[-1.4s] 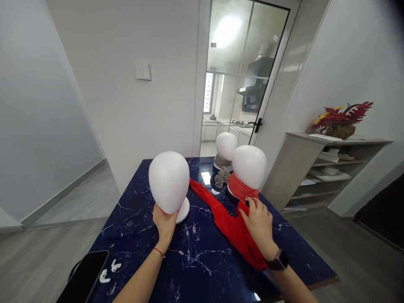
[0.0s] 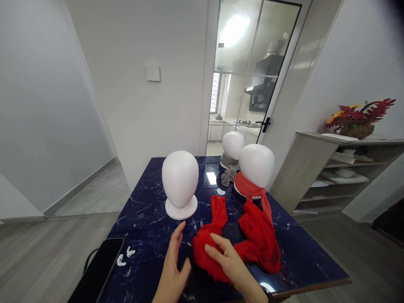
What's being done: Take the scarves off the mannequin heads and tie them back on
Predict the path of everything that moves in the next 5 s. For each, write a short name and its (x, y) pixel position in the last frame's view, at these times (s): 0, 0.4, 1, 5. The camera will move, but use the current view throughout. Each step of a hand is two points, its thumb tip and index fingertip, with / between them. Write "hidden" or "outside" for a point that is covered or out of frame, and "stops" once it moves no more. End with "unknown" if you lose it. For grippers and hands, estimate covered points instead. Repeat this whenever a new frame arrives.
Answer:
bright red scarf: (237, 245) (234, 265) (202, 261) (207, 207)
right hand: (207, 244)/(203, 237) (193, 293)/(181, 289) (254, 256)/(220, 221) (198, 194)/(195, 198)

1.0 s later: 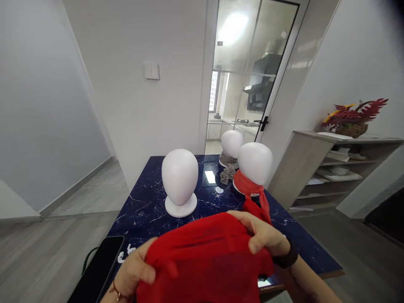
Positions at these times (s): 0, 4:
bright red scarf: (203, 257) (207, 206)
left hand: (156, 282)/(173, 249) (170, 202)/(175, 200)
right hand: (254, 251)/(220, 218) (198, 193)/(194, 197)

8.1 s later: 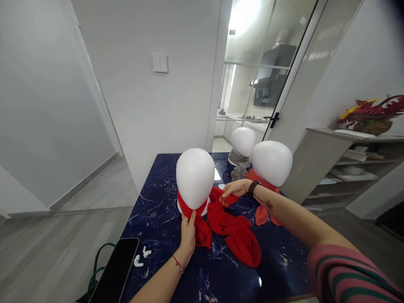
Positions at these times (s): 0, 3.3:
bright red scarf: (221, 221) (227, 178)
right hand: (222, 198)/(222, 201) (247, 173)/(243, 174)

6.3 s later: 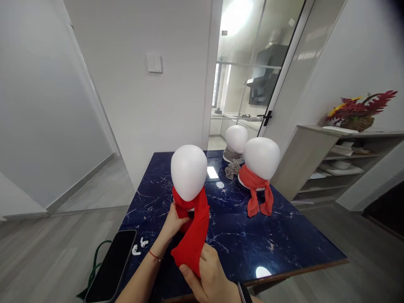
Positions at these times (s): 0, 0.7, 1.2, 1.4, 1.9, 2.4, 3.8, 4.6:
bright red scarf: (194, 226) (189, 220) (186, 223) (186, 211) (185, 214) (189, 211) (186, 209) (194, 212)
left hand: (184, 211)/(178, 199) (174, 211)/(178, 216) (182, 219)/(189, 217) (187, 227)/(191, 224) (172, 230)/(173, 220) (179, 222)/(187, 209) (180, 217)/(179, 216) (188, 216)/(188, 216)
right hand: (182, 269)/(175, 263) (182, 275)/(183, 273) (190, 246)/(192, 252) (188, 218)/(190, 213) (192, 225)/(184, 216) (190, 222)/(184, 218) (191, 207)/(190, 205) (194, 237)/(191, 237)

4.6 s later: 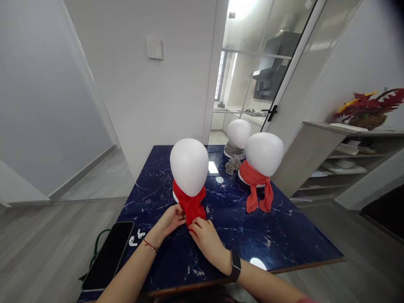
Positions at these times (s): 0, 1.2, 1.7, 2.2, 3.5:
white mannequin head: (189, 170) (186, 169) (307, 184) hidden (298, 191)
bright red scarf: (191, 206) (195, 211) (277, 230) hidden (302, 233)
left hand: (185, 210)/(186, 210) (176, 189)/(180, 188) (239, 214)/(232, 200) (280, 226)/(281, 215) (275, 239)/(274, 220)
right hand: (190, 231)/(187, 231) (206, 185)/(203, 185) (279, 210)/(273, 201) unknown

